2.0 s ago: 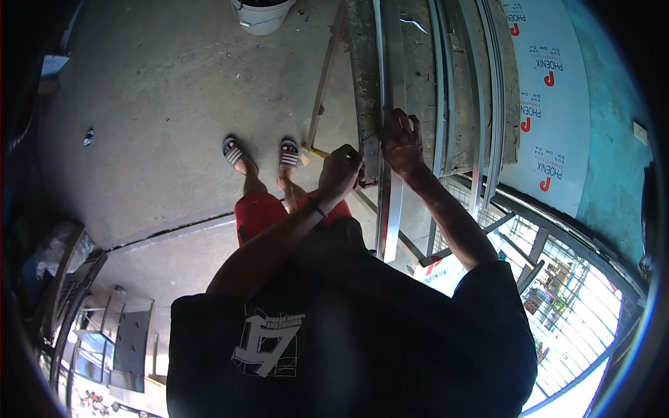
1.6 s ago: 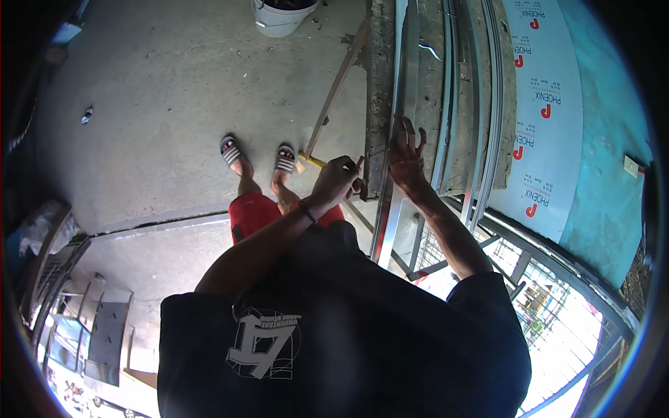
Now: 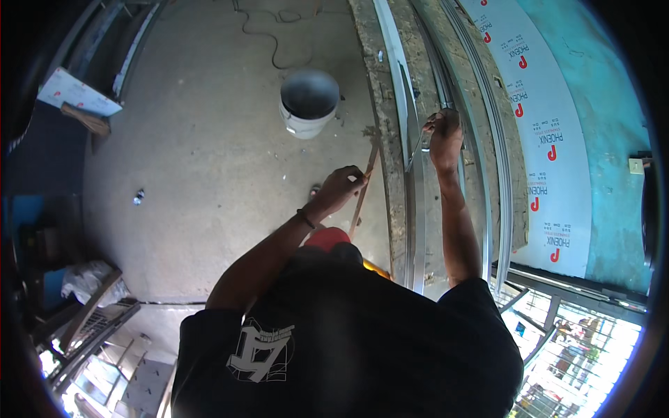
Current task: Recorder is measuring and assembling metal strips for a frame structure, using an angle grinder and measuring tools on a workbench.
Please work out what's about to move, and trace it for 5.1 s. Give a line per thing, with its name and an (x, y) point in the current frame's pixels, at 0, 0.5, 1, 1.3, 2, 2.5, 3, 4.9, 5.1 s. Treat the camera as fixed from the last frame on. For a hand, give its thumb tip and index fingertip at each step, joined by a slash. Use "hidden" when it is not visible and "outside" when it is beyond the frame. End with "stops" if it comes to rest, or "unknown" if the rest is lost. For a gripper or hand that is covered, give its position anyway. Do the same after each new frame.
long steel bar with white protective film: (409, 113) (409, 113) (409, 113) (403, 88) (395, 68) (395, 68) (384, 86) (389, 74) (389, 74)
small orange-tipped stick: (366, 176) (425, 124) (409, 75) (386, 17) (371, 69) (398, 101) (391, 97) hidden hidden
thin strip of protective film: (418, 146) (438, 106) (411, 68) outside hidden hidden (395, 88) (309, 39) (294, 48)
thin strip of protective film: hidden hidden hidden (402, 117) (404, 101) (403, 97) (407, 99) (303, 70) (284, 86)
left hand: (367, 177)/(364, 180) (427, 128)/(422, 132) (405, 76)/(400, 80) (380, 20)/(375, 27) (369, 68)/(364, 75) (400, 101)/(400, 104) (393, 99)/(390, 101) (303, 50)/(302, 57) (289, 56)/(289, 65)
right hand: (441, 112)/(436, 113) (465, 88)/(461, 90) (435, 103)/(435, 95) (402, 125)/(408, 118) (409, 94)/(407, 97) (406, 93)/(405, 94) (389, 137)/(408, 127) (290, 84)/(289, 79) (288, 95)/(286, 99)

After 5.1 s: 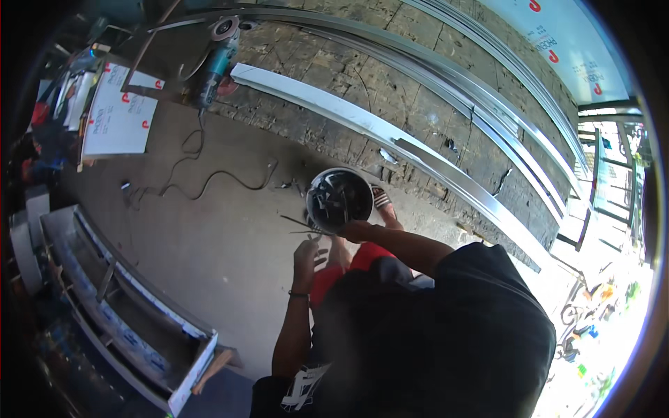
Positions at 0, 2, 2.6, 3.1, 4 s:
long steel bar with white protective film: (397, 141) (383, 145) (385, 146) (380, 143) (372, 131)
thin strip of protective film: hidden hidden hidden (374, 131) (314, 31)
left hand: (312, 239)/(319, 237) (408, 188)/(405, 176) (419, 188)/(413, 175) stops
right hand: (337, 234)/(338, 233) (386, 138)/(384, 131) (381, 135)/(378, 130) (384, 137)/(376, 133) (310, 13)/(310, 15)

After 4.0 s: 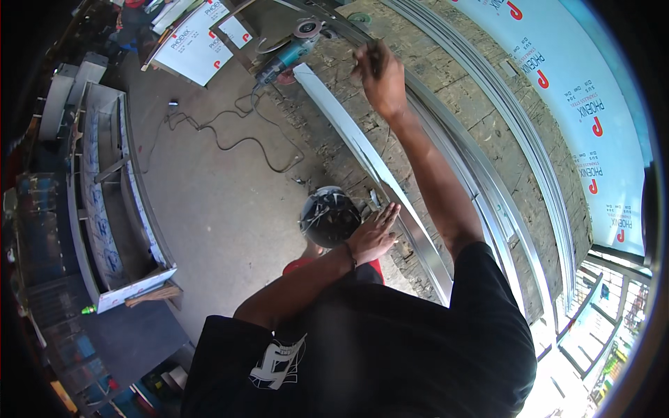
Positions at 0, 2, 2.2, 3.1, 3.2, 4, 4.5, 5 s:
long steel bar with white protective film: (380, 173) (397, 199) (403, 212) (422, 227) (424, 228) (430, 241) stops
small orange-tipped stick: hidden (320, 212) (349, 221) (401, 234) (408, 223) hidden hidden hidden
thin strip of protective film: (358, 71) (318, 201) (336, 204) hidden hidden hidden hidden hidden
left hand: (394, 237)/(392, 227) (318, 216)/(321, 221) (350, 221)/(351, 226) (401, 229)/(396, 229) (417, 226)/(410, 224) (440, 233)/(438, 224) stops
right hand: (360, 55)/(361, 57) (412, 230)/(427, 213) (419, 252)/(434, 237) (430, 239)/(436, 226) (432, 239)/(437, 227) (436, 237)/(438, 231) stops

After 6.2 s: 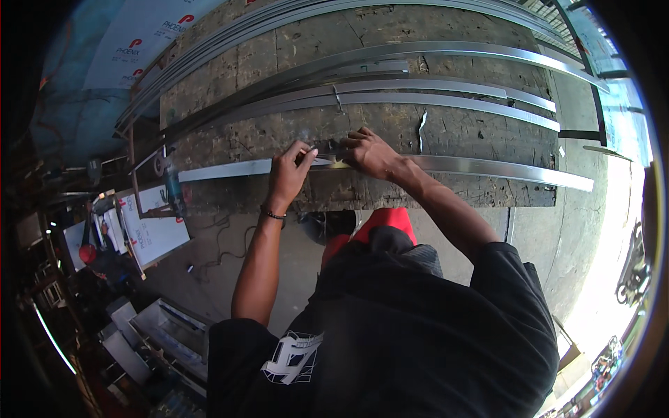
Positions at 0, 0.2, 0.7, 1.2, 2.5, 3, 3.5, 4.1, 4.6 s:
long steel bar with white protective film: (345, 162) (347, 161) (324, 164) (323, 159) (297, 164) (299, 160) (303, 160) (299, 158) (295, 157)
small orange-tipped stick: (311, 154) (297, 188) (277, 247) (294, 239) hidden hidden hidden hidden hidden
thin strip of protective film: hidden hidden hidden hidden (296, 158) (304, 154) (310, 157) (237, 155) (190, 157)
left hand: (317, 148)/(310, 152) (301, 181)/(298, 187) (280, 236)/(285, 242) (296, 225)/(300, 229) (291, 229)/(295, 229) (306, 205)/(308, 206) (328, 155)/(330, 167) (334, 151)/(341, 155) (333, 150)/(338, 160)
right hand: (347, 158)/(340, 153) (340, 161)/(331, 159) (338, 159)/(336, 155) (339, 152)/(332, 151) (284, 154)/(280, 149) (307, 159)/(296, 149) (307, 152)/(304, 149) (215, 150)/(216, 143) (162, 147)/(149, 145)

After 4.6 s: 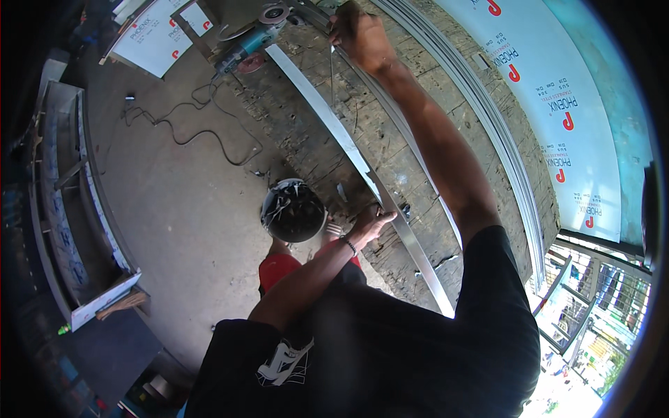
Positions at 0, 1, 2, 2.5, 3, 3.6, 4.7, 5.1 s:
long steel bar with white protective film: (369, 175) (367, 171) (387, 202) (387, 202) (379, 195) (379, 202) stops
thin strip of protective film: (332, 68) (381, 82) (346, 219) hidden hidden hidden hidden hidden
left hand: (399, 208)/(388, 213) (394, 207)/(377, 220) (291, 237)/(289, 243) (282, 223)/(275, 226) (282, 227)/(277, 228) (298, 222)/(294, 219) (366, 188)/(358, 187) (361, 193)/(352, 191)
right hand: (335, 27)/(334, 8) (368, 78)/(369, 74) (364, 214)/(364, 206) (379, 190)/(372, 183) (375, 186)/(376, 187) (392, 193)/(394, 189) (378, 197)/(381, 192) (375, 196)/(379, 187)

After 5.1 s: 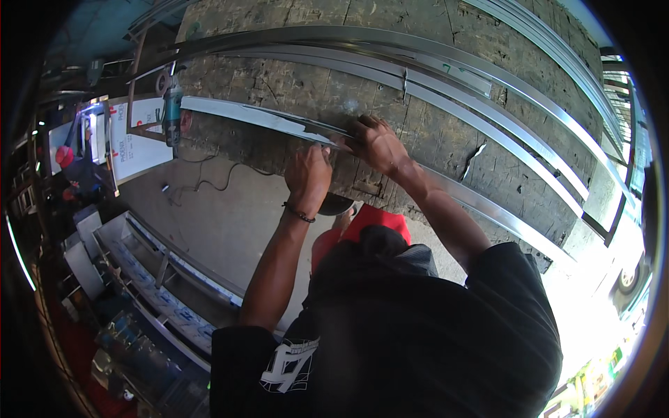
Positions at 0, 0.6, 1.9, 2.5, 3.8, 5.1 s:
long steel bar with white protective film: (355, 146) (354, 144) (353, 145) (355, 145) (353, 143) (334, 135)
left hand: (328, 147)/(321, 149) (320, 138)/(316, 142) (332, 131)/(327, 128) (334, 136)/(333, 130) (336, 136)/(336, 131) (311, 140)/(310, 138)

